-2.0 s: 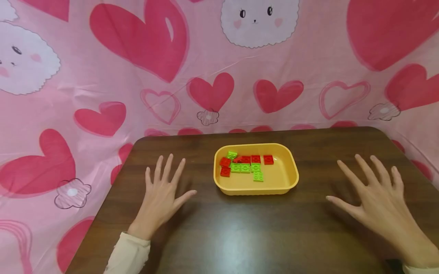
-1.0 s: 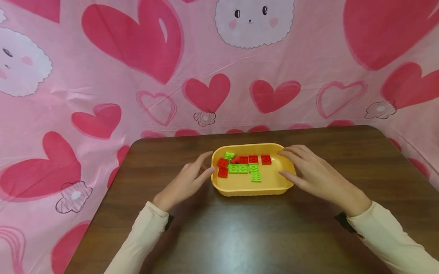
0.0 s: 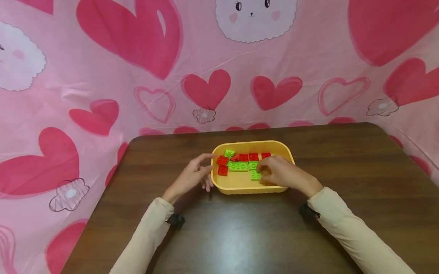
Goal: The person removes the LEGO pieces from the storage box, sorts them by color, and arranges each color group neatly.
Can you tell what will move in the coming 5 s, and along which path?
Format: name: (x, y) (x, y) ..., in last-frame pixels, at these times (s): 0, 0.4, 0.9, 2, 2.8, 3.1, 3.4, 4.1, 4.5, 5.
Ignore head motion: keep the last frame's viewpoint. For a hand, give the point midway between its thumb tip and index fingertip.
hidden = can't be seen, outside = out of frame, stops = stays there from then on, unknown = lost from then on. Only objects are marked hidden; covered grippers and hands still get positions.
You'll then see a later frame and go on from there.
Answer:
lime green square LEGO brick: (256, 175) (256, 175) (257, 175) (250, 174) (234, 203) (234, 205) (235, 206) (235, 202) stops
right hand: (258, 178) (258, 177) (260, 178) (255, 181) (238, 208) (236, 209) (238, 210) (242, 198) (256, 172) (256, 162)

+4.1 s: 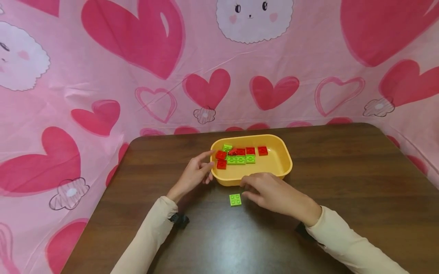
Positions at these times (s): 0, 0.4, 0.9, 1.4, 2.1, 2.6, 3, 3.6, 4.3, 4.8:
lime green square LEGO brick: (250, 159) (250, 159) (250, 159) (250, 159) (250, 163) (249, 160) (251, 167) (252, 171) (252, 165) (250, 161)
right hand: (242, 194) (255, 169) (255, 160) (255, 157) (252, 166) (252, 164) (251, 164) (255, 175) (257, 169) (254, 166)

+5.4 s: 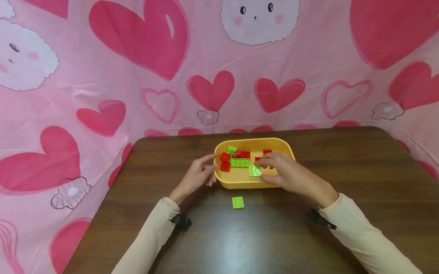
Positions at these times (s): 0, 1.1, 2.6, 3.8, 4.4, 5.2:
lime green square LEGO brick: (254, 170) (251, 202) stops
right hand: (258, 174) (254, 205) (251, 205) (263, 168) (250, 159) (242, 167)

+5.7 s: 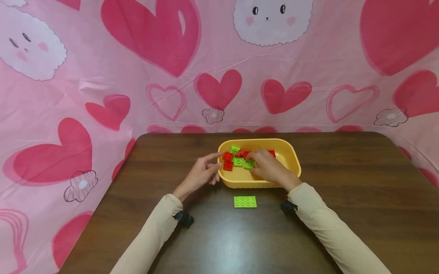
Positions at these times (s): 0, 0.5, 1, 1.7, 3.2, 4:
lime green square LEGO brick: (249, 164) (248, 168) (249, 169) (248, 166) (257, 170) (261, 182)
right hand: (248, 167) (249, 166) (250, 171) (250, 169) (260, 176) (266, 190)

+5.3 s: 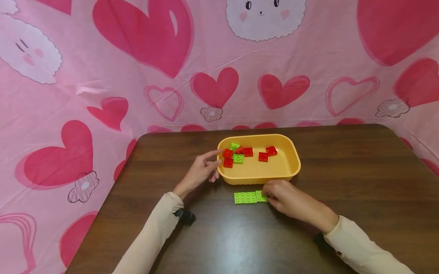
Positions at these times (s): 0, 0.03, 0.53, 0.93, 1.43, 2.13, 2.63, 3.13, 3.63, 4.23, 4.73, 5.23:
lime green square LEGO brick: (238, 158) (238, 158) (238, 158) (238, 158) (238, 158) (238, 158) (238, 158) (238, 158) (239, 162) (248, 170) stops
right hand: (266, 201) (266, 201) (266, 201) (268, 196) (265, 185) (253, 162) (242, 158) (238, 161) (239, 164) (247, 162) (244, 168) (248, 168)

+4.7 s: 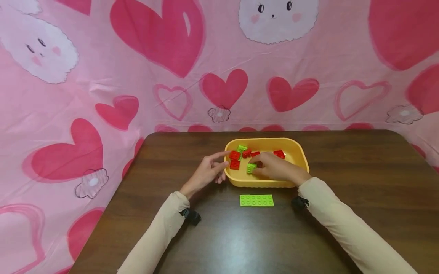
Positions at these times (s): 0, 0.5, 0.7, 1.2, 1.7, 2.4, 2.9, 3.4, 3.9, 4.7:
lime green square LEGO brick: (252, 168) (254, 170) (254, 171) (259, 166) (266, 168) (272, 169) (278, 182) (281, 197) (282, 201) (279, 201)
right hand: (250, 171) (255, 170) (255, 173) (260, 169) (268, 171) (275, 174) (283, 187) (285, 203) (286, 207) (284, 207)

